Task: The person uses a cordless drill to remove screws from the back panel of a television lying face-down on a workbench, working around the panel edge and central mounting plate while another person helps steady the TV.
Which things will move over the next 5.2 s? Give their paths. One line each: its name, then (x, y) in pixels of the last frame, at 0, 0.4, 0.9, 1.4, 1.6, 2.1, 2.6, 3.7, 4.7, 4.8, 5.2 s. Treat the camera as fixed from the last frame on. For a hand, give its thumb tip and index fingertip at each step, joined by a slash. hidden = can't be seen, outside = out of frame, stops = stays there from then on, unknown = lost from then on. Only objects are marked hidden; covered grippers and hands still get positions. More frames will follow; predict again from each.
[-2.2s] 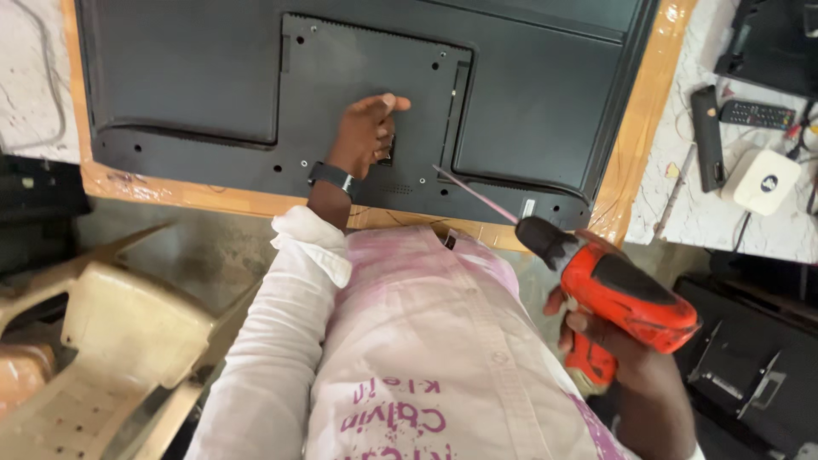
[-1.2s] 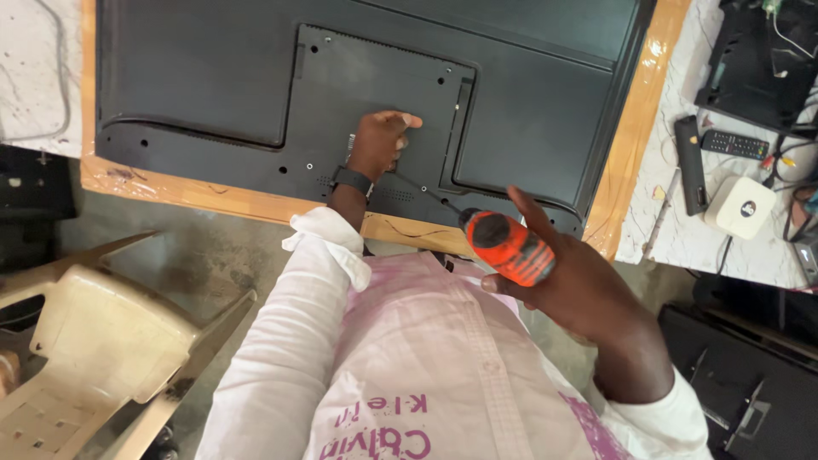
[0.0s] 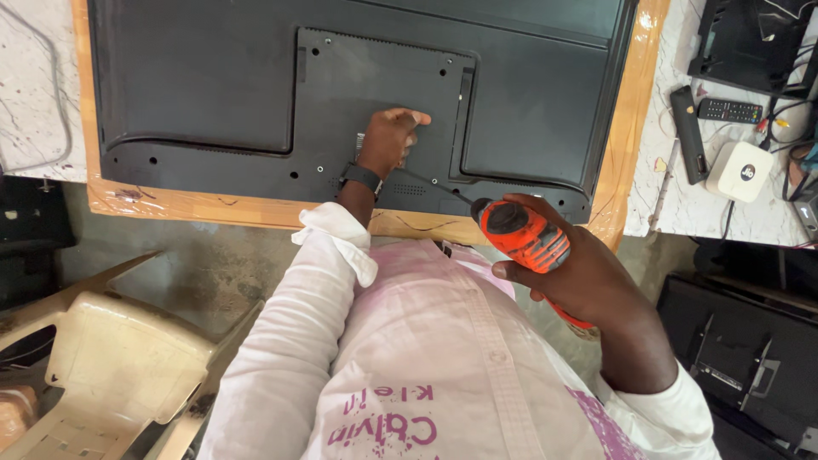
orange and black cordless drill: (520, 234) (535, 228) (640, 278) (620, 266) (595, 286) (579, 294) (553, 263) (519, 254) (553, 249) (571, 261) (606, 267)
left hand: (415, 115)/(426, 123) (414, 112)/(426, 119) (424, 139)/(433, 147) (424, 157)/(443, 173) (427, 166)/(442, 184) (418, 174)/(415, 204) (421, 174)/(417, 204) (424, 172)/(422, 203) (424, 169)/(422, 198) stops
right hand: (488, 271)/(507, 201) (508, 266)/(518, 214) (607, 315)/(600, 277) (592, 289)/(577, 268) (582, 324)/(573, 250) (574, 323)/(566, 247) (554, 308)/(545, 226) (519, 299)/(508, 212) (545, 292)/(545, 213) (563, 310)/(560, 225) (588, 315)/(584, 232)

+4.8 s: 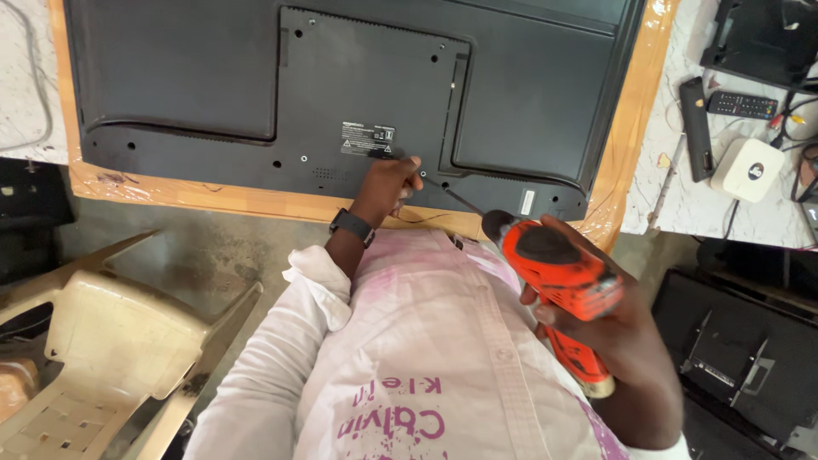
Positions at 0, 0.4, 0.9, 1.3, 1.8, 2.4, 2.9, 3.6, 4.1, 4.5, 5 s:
orange and black cordless drill: (555, 266) (590, 273) (543, 251) (532, 249) (507, 261) (530, 273) (511, 262) (519, 250) (516, 252) (520, 251) (531, 249)
right hand: (542, 316)/(547, 227) (568, 322)/(571, 235) (525, 288)/(533, 215) (517, 287)/(525, 212) (493, 300)/(509, 220) (513, 311)/(530, 232) (498, 298)/(511, 222) (505, 292)/(513, 211) (502, 293)/(513, 212) (507, 291)/(516, 212) (517, 293)/(526, 214)

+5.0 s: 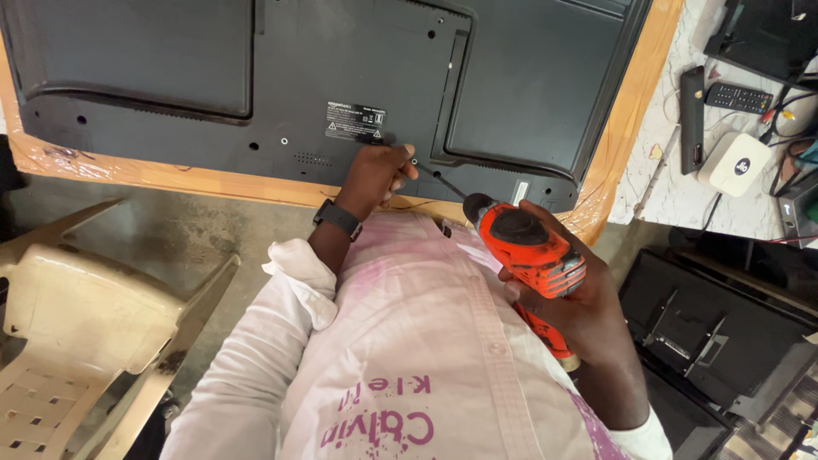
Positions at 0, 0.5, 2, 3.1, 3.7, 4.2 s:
orange and black cordless drill: (528, 248) (579, 280) (506, 266) (542, 201) (550, 190) (739, 194)
left hand: (409, 147)/(407, 178) (409, 148)/(408, 177) (408, 150)/(406, 180) (403, 139)/(409, 172) (396, 133)/(410, 160) (394, 137)/(408, 165)
right hand: (512, 293)/(525, 211) (551, 324)/(566, 238) (492, 304)/(507, 221) (546, 245)/(516, 168) (554, 228)/(516, 161) (709, 242)/(690, 153)

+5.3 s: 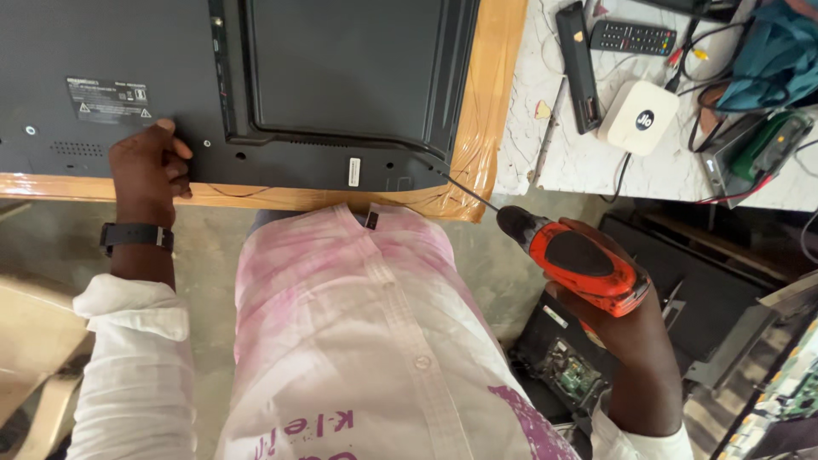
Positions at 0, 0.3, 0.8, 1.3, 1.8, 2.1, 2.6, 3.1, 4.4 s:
orange and black cordless drill: (582, 264) (562, 262) (576, 258) (594, 256) (591, 267) (587, 269) (584, 270) (540, 235) (573, 253)
left hand: (166, 131)/(175, 147) (163, 128)/(173, 149) (165, 125)/(176, 149) (165, 121)/(175, 152) (164, 122)/(174, 153) (168, 122)/(178, 152) (173, 123)/(184, 151) (185, 125)/(194, 157) (368, 151)/(366, 163)
right hand: (550, 291)/(569, 228) (531, 288)/(550, 224) (546, 286)/(556, 228) (571, 271)/(566, 249) (566, 282)/(562, 257) (558, 283)/(562, 247) (547, 284)/(553, 257) (504, 267)/(530, 217) (545, 279)/(559, 231)

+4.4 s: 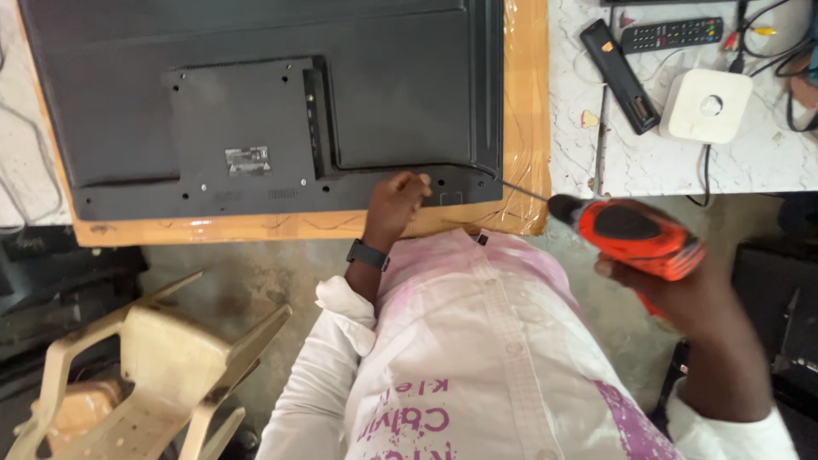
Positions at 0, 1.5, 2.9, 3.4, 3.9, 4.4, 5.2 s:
orange and black cordless drill: (631, 238) (541, 300) (562, 208) (598, 216) (646, 277) (604, 280) (488, 223)
left hand: (422, 176)/(424, 188) (409, 164)/(399, 178) (411, 163)/(404, 177) (411, 162)/(402, 175) (427, 159)/(453, 192) (389, 149)/(400, 148) (393, 143)/(398, 139)
right hand: (604, 268)/(612, 218) (557, 295)/(518, 255) (543, 246)/(548, 189) (570, 256)/(582, 208) (604, 307)/(604, 268) (566, 306)/(572, 283) (472, 240)/(479, 180)

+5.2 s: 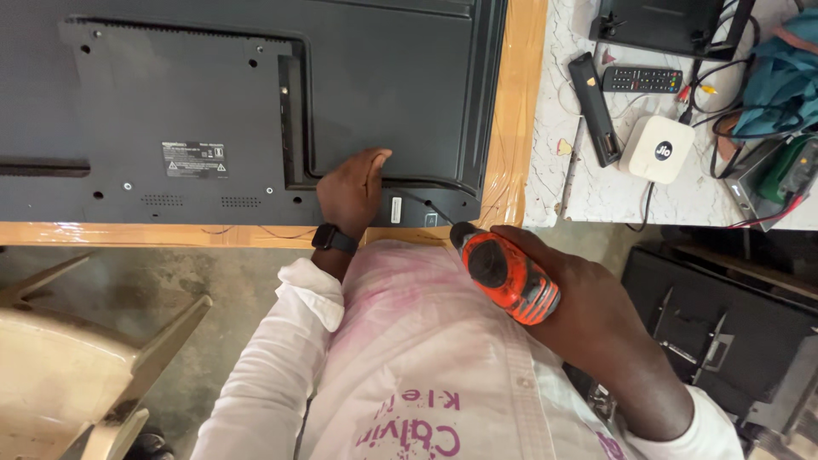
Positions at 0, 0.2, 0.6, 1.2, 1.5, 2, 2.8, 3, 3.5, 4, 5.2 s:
orange and black cordless drill: (505, 272) (498, 272) (503, 255) (519, 264) (552, 278) (566, 294) (503, 279) (507, 265) (491, 256) (494, 257) (527, 257)
right hand: (488, 290)/(494, 224) (483, 288)/(485, 221) (483, 279)/(491, 222) (498, 295)/(508, 232) (523, 314)/(539, 257) (532, 326)/(545, 265) (498, 289)/(487, 236) (495, 278)/(485, 222) (470, 273)/(477, 214) (473, 280)/(479, 222) (508, 295)/(514, 230)

